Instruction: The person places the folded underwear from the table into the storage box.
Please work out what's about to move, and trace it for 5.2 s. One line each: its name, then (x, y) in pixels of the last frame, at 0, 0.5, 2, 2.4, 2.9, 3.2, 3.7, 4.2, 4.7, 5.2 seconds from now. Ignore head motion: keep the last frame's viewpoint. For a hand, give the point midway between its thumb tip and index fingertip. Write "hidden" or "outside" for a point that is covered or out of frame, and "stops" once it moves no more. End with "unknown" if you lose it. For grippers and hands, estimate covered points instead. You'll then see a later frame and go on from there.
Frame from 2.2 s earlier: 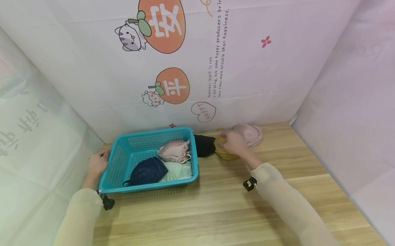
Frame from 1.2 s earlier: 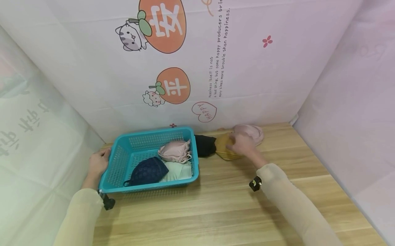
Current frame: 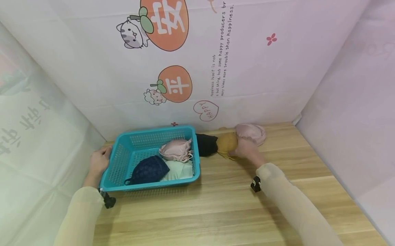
mustard yellow folded bra: (228, 143) (227, 143) (224, 136) (221, 134) (215, 133) (211, 133) (205, 133) (198, 133) (191, 133) (185, 133)
right hand: (236, 144) (238, 147) (235, 142) (232, 141) (226, 140) (224, 140) (216, 139) (209, 139) (205, 140) (199, 140)

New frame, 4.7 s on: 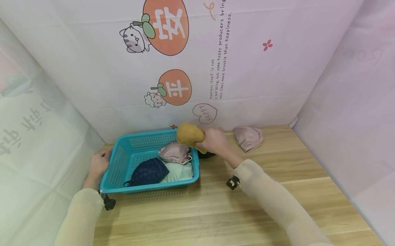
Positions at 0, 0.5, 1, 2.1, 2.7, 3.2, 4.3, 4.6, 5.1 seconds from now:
mustard yellow folded bra: (191, 135) (185, 135) (179, 135) (164, 137) (156, 139) (149, 143) (154, 154) stops
right hand: (204, 141) (198, 141) (193, 141) (178, 141) (170, 144) (164, 146) (167, 150) (167, 146) (172, 144)

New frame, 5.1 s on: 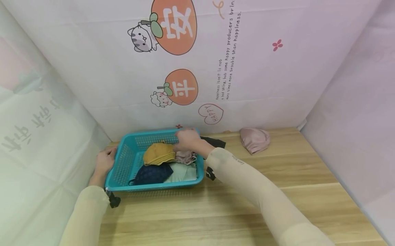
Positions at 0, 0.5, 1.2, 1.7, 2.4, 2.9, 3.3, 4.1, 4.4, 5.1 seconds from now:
right hand: (178, 144) (180, 142) (188, 140) (193, 139) (200, 136) (206, 134) (209, 134) (212, 138) (212, 140) (211, 146)

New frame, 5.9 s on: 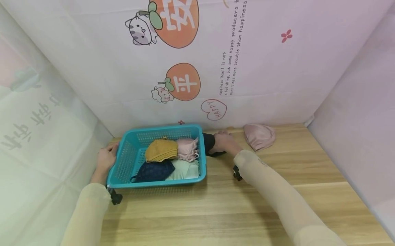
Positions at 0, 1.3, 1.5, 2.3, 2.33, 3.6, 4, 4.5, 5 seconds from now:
black folded underwear: (211, 143) (224, 142) (227, 141) (225, 138) (224, 138) (209, 140) (203, 142) (191, 146) (180, 150)
right hand: (216, 145) (234, 146) (237, 145) (235, 142) (234, 141) (220, 145) (216, 147) (205, 150) (192, 153)

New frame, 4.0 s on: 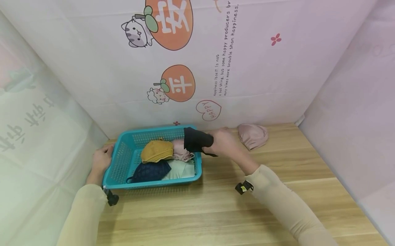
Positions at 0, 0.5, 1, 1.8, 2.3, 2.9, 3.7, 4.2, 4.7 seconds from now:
black folded underwear: (199, 141) (187, 145) (176, 149) (169, 155) (168, 164) (171, 165) stops
right hand: (211, 146) (200, 149) (188, 152) (181, 159) (177, 161) (178, 160) (189, 149) (196, 147) (203, 144)

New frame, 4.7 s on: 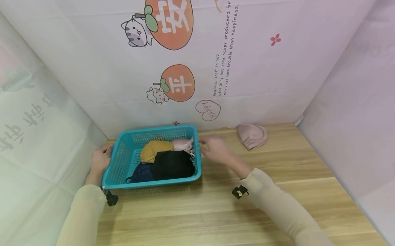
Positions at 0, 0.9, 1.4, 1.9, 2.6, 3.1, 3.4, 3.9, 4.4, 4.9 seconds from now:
right hand: (202, 144) (215, 141) (223, 139) (229, 138) (238, 138) (246, 139) (248, 138) (253, 138) (257, 136) (258, 135)

